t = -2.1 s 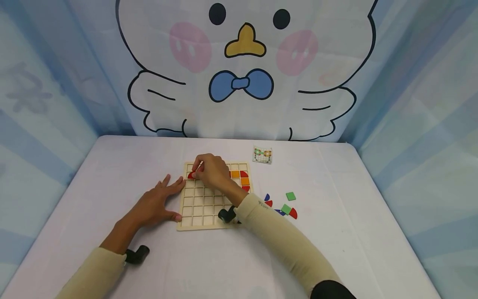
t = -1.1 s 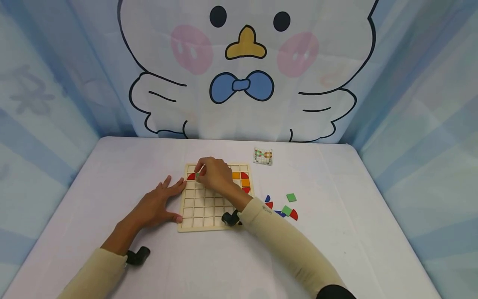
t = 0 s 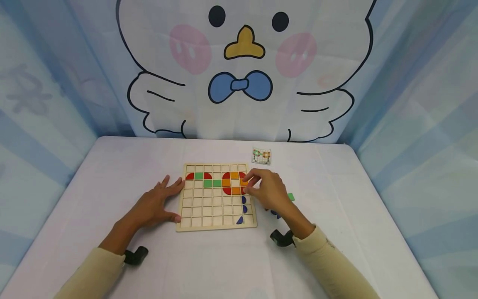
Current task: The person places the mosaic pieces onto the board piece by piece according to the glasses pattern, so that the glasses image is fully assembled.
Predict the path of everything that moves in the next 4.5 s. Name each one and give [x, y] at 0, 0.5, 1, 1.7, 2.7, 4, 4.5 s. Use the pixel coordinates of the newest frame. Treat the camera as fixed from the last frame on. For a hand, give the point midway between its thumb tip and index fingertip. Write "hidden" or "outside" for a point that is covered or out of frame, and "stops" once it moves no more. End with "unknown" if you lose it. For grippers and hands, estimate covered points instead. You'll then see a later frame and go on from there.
green square tile: [291, 197] [290, 197] [289, 197] [278, 195] [241, 187] [195, 184] [188, 184]
right hand: [245, 185] [278, 188] [291, 194] [281, 193] [244, 185] [199, 182] [193, 182]

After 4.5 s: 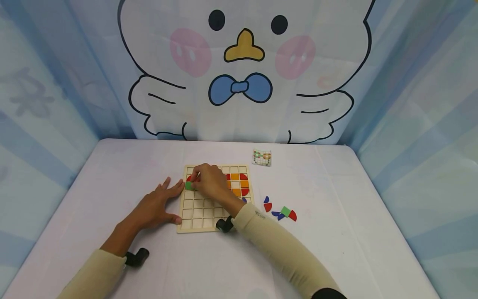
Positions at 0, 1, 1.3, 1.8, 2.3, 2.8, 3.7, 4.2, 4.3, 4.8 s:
red quarter-circle tile: [268, 207] [268, 207] [268, 207] [267, 206] [267, 206] [254, 203] [231, 199] [208, 196] [204, 195] [189, 194]
right hand: [194, 183] [203, 190] [216, 192] [249, 192] [267, 203] [267, 208] [235, 198] [213, 194] [209, 193] [194, 191]

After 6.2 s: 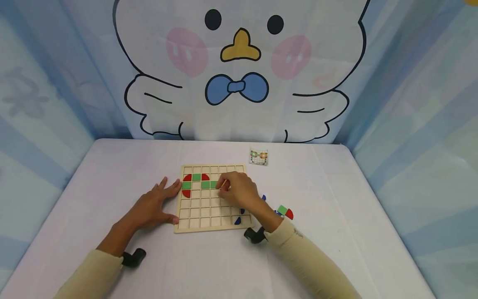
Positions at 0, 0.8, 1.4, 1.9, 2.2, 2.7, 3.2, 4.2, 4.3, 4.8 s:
green square tile: [282, 210] [282, 210] [281, 210] [270, 206] [257, 202] [229, 196] [205, 194] [194, 194] stops
right hand: [220, 191] [273, 199] [282, 209] [272, 205] [259, 201] [233, 195] [209, 192] [199, 191] [203, 190] [233, 193]

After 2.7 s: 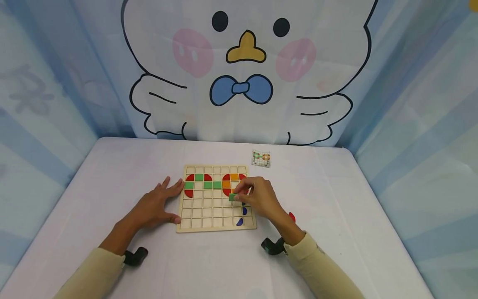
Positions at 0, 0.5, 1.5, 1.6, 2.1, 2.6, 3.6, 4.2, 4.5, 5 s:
green square tile: [232, 197] [208, 194] [197, 194] stops
red quarter-circle tile: [292, 217] [292, 217] [292, 217] [292, 217] [292, 217] [292, 219] [291, 222] [264, 206] [251, 202] [227, 196]
right hand: [236, 196] [212, 192] [202, 191] [206, 191] [235, 194] [268, 197] [288, 214] [267, 204] [255, 200] [232, 195]

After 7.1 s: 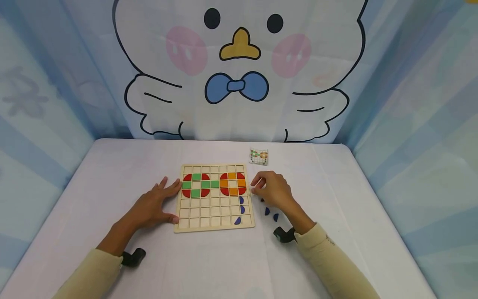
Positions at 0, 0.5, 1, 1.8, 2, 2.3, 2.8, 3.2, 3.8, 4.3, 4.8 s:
blue semicircle tile: [262, 200] [263, 198] [258, 198] [220, 197] [210, 197] [197, 198] [187, 203] stops
right hand: [253, 188] [264, 198] [259, 198] [222, 195] [212, 195] [199, 196] [188, 200] [191, 199] [220, 199] [250, 200] [265, 211]

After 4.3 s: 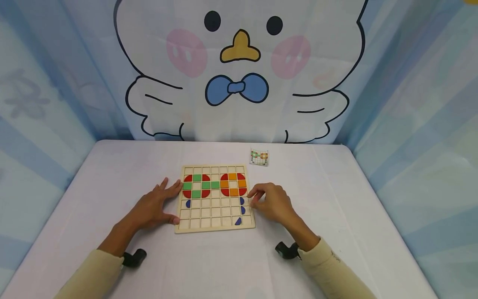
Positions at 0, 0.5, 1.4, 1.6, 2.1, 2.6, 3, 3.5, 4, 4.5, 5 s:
blue semicircle tile: hidden hidden [262, 213] [256, 210] [235, 209] [210, 211] [190, 211] stops
right hand: [251, 201] [265, 212] [263, 213] [257, 210] [235, 210] [211, 210] [192, 212] [190, 211] [215, 207] [253, 205] [273, 211]

